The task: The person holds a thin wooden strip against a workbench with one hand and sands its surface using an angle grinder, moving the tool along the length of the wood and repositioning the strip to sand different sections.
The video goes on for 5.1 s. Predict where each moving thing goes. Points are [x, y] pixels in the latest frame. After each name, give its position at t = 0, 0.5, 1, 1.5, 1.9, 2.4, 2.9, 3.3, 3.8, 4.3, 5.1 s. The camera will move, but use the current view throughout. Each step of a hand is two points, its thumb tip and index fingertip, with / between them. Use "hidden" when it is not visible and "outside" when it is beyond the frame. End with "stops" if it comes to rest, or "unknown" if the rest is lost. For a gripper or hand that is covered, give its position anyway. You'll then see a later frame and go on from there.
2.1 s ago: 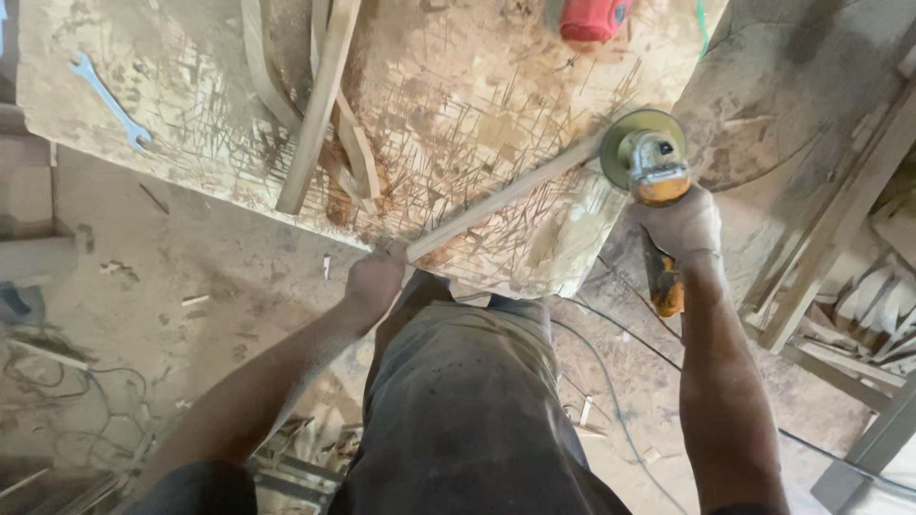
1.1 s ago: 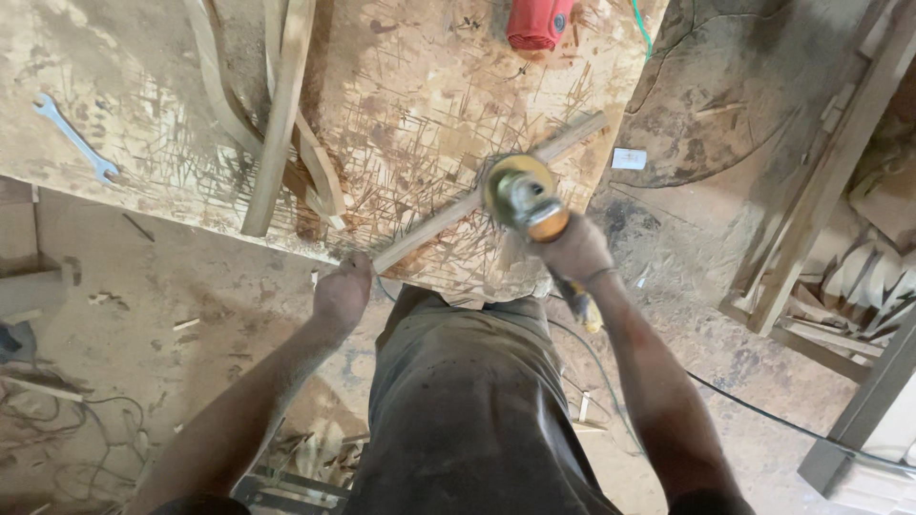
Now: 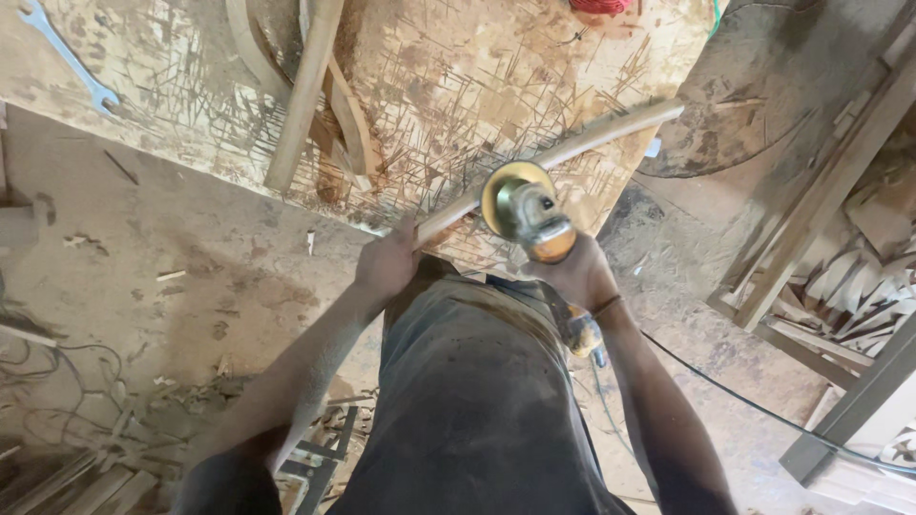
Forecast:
orange angle grinder: [548, 243] [653, 190] [649, 232] [552, 252] [614, 236] [564, 238] [555, 246] [602, 228] [725, 242] [726, 267] [763, 261]
thin curved wooden strip: [541, 160] [541, 160] [543, 161] [543, 166] [531, 175] [535, 173] [536, 170] [524, 169] [516, 144] [529, 148] [380, 23]
left hand: [418, 247]/[411, 219] [424, 245]/[414, 225] [429, 242]/[412, 223] [405, 220]/[409, 204] [407, 204]/[407, 190] [397, 205]/[401, 187] [389, 206]/[394, 192] [379, 199]/[382, 188] [396, 211]/[381, 200] [424, 184]/[412, 165] [380, 142]/[351, 125]
right hand: [527, 268]/[538, 245] [627, 205]/[641, 198] [630, 240]/[634, 226] [529, 278]/[540, 252] [584, 247]/[596, 235] [538, 262]/[556, 246] [528, 268]/[545, 255] [574, 248]/[588, 239] [718, 229]/[723, 212] [727, 261]/[725, 247] [757, 233]/[749, 229]

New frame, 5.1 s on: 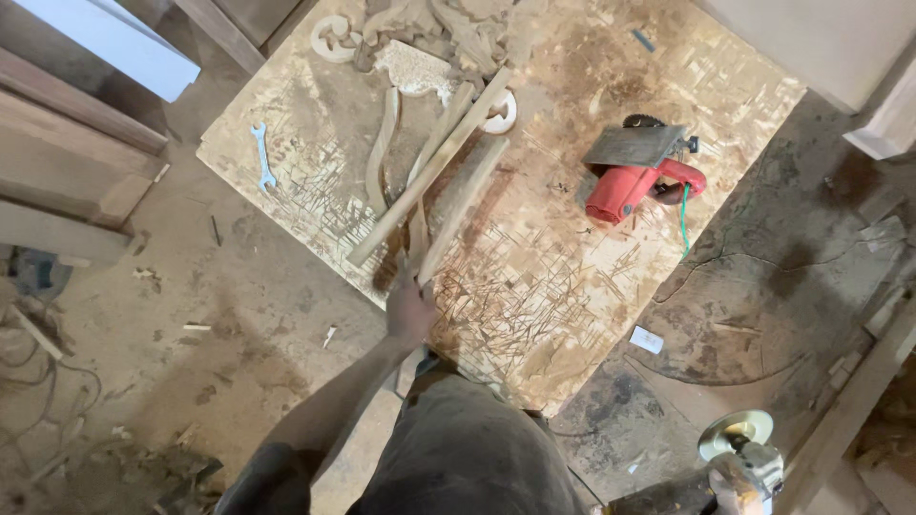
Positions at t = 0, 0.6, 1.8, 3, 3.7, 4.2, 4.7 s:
orange angle grinder: [733, 479] [721, 501] [634, 504] [573, 381] [533, 387] [604, 385] [592, 384]
thin curved wooden strip: [458, 212] [522, 202] stops
thin curved wooden strip: [434, 167] [437, 169] [515, 337] [540, 337] [542, 337] [534, 335] [534, 334]
left hand: [432, 281]/[416, 264] [426, 203]/[408, 174] [402, 366]/[401, 349] [422, 349]/[428, 334] [415, 341]/[419, 335] stops
right hand: [725, 448]/[720, 444] [720, 468]/[719, 461] [631, 504]/[641, 487] [551, 382]/[567, 381] [521, 404]/[546, 395] [589, 394]/[619, 387] [573, 396]/[598, 384]

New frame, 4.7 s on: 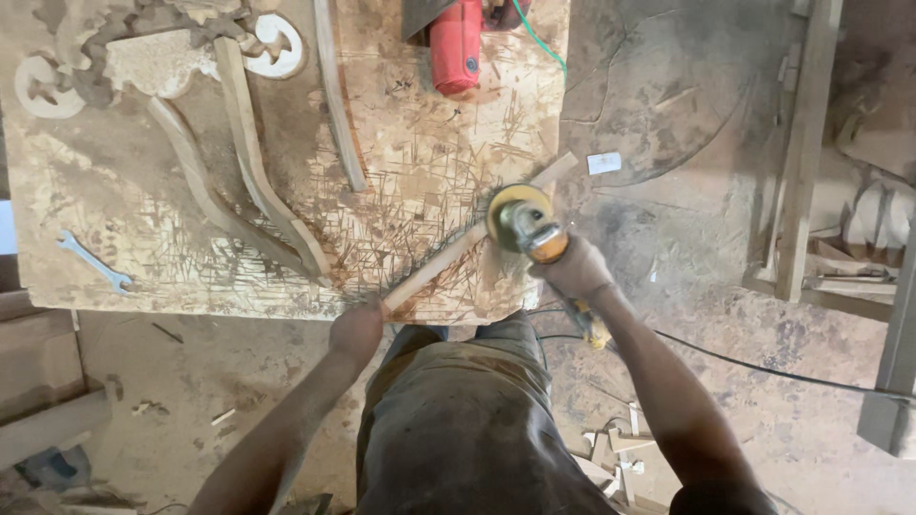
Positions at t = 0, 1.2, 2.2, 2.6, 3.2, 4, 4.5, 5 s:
orange angle grinder: [545, 246] [522, 266] [500, 275] [456, 303] [597, 204] [483, 284] [650, 186] [636, 284]
left hand: [371, 315]/[370, 307] [373, 314]/[374, 304] [375, 316]/[374, 306] [372, 318]/[370, 311] [370, 320]/[370, 310] [365, 318]/[364, 313] [362, 309]/[359, 287] [392, 325]/[385, 302]
right hand: [534, 269]/[552, 242] [502, 286]/[525, 269] [481, 297]/[496, 278] [447, 328]/[467, 306] [573, 221]/[602, 215] [476, 315]/[495, 292] [623, 196]/[643, 193] [627, 276]/[631, 266]

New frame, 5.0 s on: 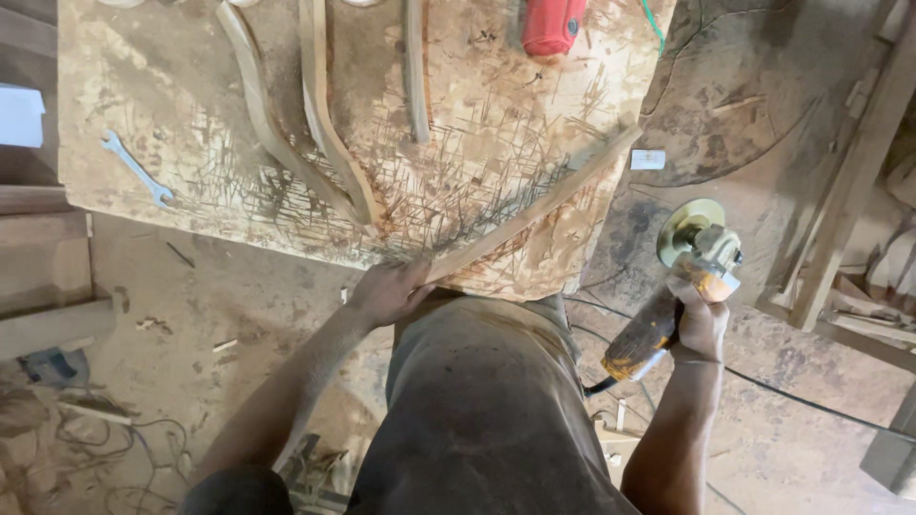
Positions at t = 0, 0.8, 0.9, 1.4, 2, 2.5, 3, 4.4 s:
orange angle grinder: [684, 289] [606, 270] [571, 262] [538, 249] [547, 237] [609, 211] [589, 211] [628, 205]
thin curved wooden strip: [530, 213] [519, 194] [517, 195] [522, 194] [517, 195] [519, 195] [513, 199] [501, 209]
left hand: [428, 287]/[422, 263] [436, 257]/[420, 236] [440, 256]/[420, 239] [443, 258]/[423, 247] [439, 257]/[420, 242] [435, 262]/[412, 243] [433, 261]/[412, 247] [426, 265]/[408, 255]
right hand: [678, 280]/[682, 270] [585, 281]/[594, 271] [544, 276]/[557, 267] [513, 270]/[531, 248] [524, 258]/[544, 238] [579, 229]/[597, 220] [565, 234]/[584, 223] [602, 226]/[618, 220]

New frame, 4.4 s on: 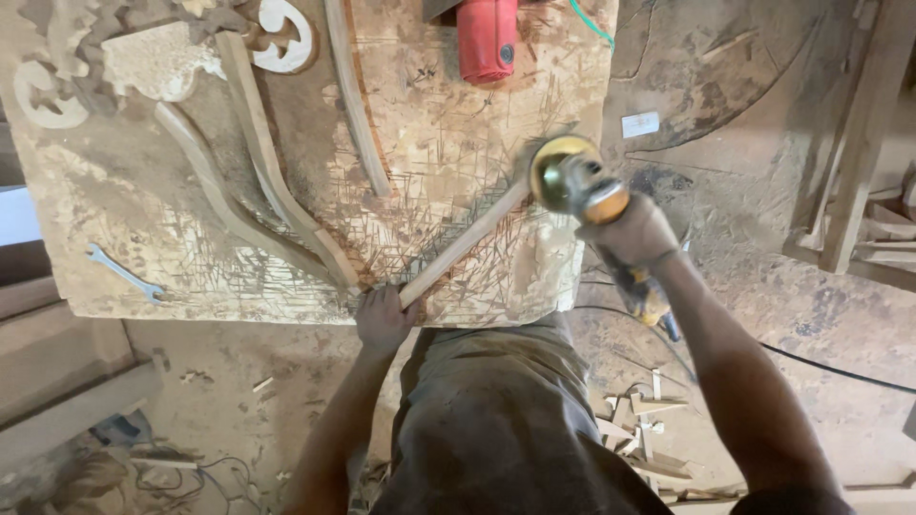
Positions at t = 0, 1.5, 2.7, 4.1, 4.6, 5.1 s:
orange angle grinder: [605, 207] [612, 203] [562, 230] [656, 159] [529, 266] [683, 147]
thin curved wooden strip: [482, 226] [475, 231] [495, 215] [503, 204] [490, 219] [479, 219]
right hand: [581, 235]/[599, 223] [596, 227]/[606, 203] [542, 258]/[554, 237] [631, 174]/[641, 162] [513, 294]/[536, 257] [656, 164]/[670, 156]

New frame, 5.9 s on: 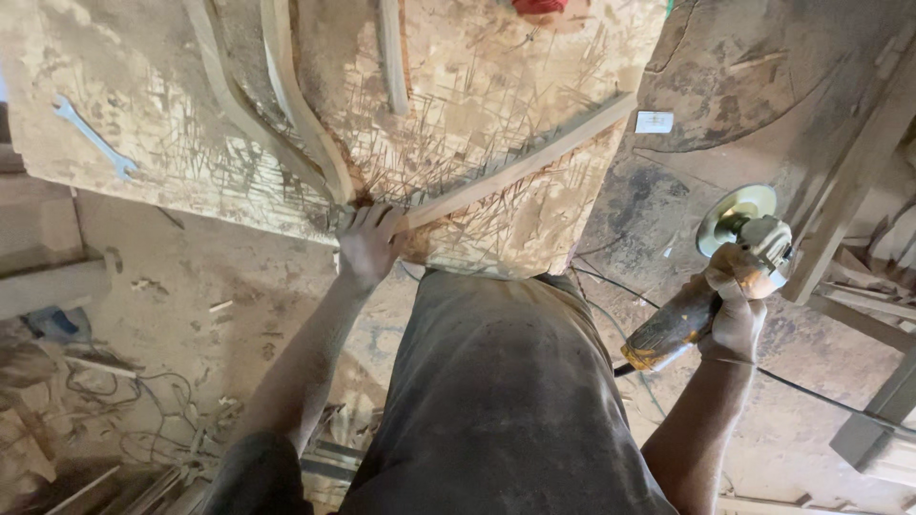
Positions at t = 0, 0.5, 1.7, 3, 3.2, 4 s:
orange angle grinder: [720, 280] [685, 279] [510, 233] [494, 246] [548, 215] [539, 219]
thin curved wooden strip: [512, 172] [516, 172] [516, 172] [506, 175] [506, 179] [485, 182]
left hand: [406, 232]/[398, 213] [416, 247]/[400, 220] [396, 235]/[392, 229] [390, 230]/[385, 226] [388, 233]/[382, 228] [377, 231]/[372, 224]
right hand: [715, 278]/[719, 266] [670, 280]/[675, 261] [489, 258]/[510, 241] [480, 268]/[502, 244] [525, 235]/[546, 214] [522, 240]/[548, 222]

